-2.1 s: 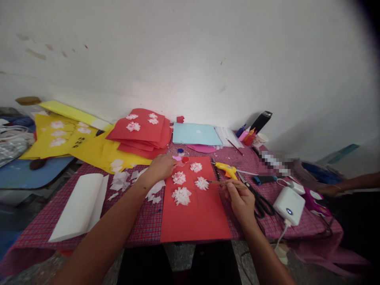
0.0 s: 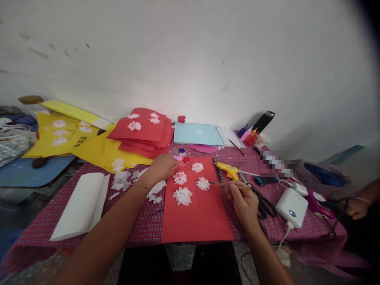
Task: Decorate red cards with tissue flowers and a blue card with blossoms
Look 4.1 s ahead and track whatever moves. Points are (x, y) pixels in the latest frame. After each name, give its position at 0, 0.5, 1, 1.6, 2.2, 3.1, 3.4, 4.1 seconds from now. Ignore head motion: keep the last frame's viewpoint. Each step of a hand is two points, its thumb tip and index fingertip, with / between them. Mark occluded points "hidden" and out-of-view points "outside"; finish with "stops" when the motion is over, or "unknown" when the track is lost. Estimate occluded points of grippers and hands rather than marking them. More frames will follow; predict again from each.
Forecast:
thin paintbrush: (224, 184) (224, 182) (216, 171) (194, 158) (211, 169) (216, 179) (214, 179) hidden
right hand: (232, 186)/(229, 185) (233, 185)/(229, 184) (222, 173)/(218, 171) (198, 159)/(195, 158) (216, 168)/(213, 169) (220, 180)/(217, 180) (217, 179)/(215, 178) unknown

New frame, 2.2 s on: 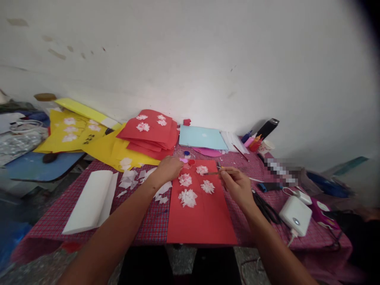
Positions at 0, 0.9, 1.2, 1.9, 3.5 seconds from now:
thin paintbrush: (217, 173) (221, 182) (219, 182) hidden (228, 194)
right hand: (222, 172)/(219, 172) (225, 183)/(222, 184) (223, 182)/(220, 182) unknown

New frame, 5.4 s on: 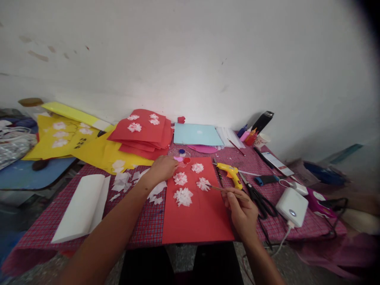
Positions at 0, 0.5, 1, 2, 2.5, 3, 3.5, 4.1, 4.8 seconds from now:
thin paintbrush: (224, 189) (222, 189) (214, 170) (226, 191) (228, 187) (227, 185) (227, 184) (226, 185) (225, 189)
right hand: (229, 194)/(226, 191) (227, 194)/(224, 189) (219, 173)/(215, 172) (232, 191)/(229, 190) (235, 190)/(231, 189) (233, 188)/(230, 186) (232, 188)/(227, 185) (231, 189)/(227, 186) (234, 193)/(229, 190)

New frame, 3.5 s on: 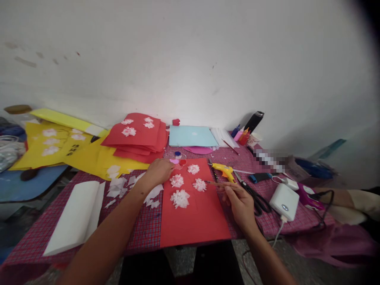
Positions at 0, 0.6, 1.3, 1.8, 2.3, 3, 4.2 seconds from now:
right hand: (227, 187)/(223, 185) (226, 188)/(222, 185) (229, 192)/(224, 189) (231, 193)/(227, 190) (230, 193)/(227, 192) (235, 187)/(231, 185) (226, 182)/(222, 182)

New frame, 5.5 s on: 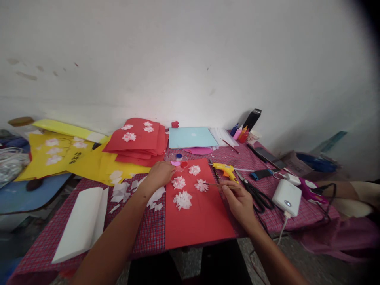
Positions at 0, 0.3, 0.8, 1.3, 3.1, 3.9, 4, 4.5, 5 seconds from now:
thin paintbrush: (219, 184) (216, 177) (191, 159) (192, 162) (209, 170) (217, 186) (217, 185) (217, 180) (217, 181)
right hand: (224, 187)/(221, 186) (222, 177)/(218, 177) (193, 159)/(189, 161) (193, 162)/(191, 165) (215, 170)/(212, 172) (222, 187)/(218, 187) (222, 187)/(219, 186) (223, 183)/(219, 181) (223, 184)/(220, 182)

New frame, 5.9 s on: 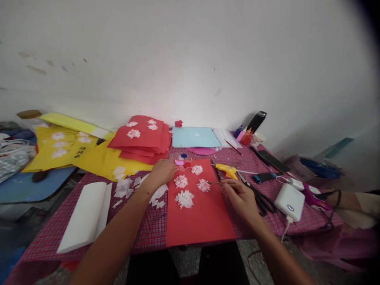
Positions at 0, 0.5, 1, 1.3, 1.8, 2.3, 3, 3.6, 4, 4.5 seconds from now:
thin paintbrush: (221, 183) (215, 166) (201, 152) (202, 154) (203, 152) (201, 154) (202, 156) (199, 157) (200, 155) (208, 148)
right hand: (227, 185)/(223, 184) (218, 159)/(216, 161) (204, 152)/(205, 152) (205, 152)/(203, 153) (207, 154)/(207, 153) (206, 156)/(204, 155) (206, 158)/(203, 158) (206, 158)/(202, 158) (205, 157)/(201, 157) (211, 151)/(208, 151)

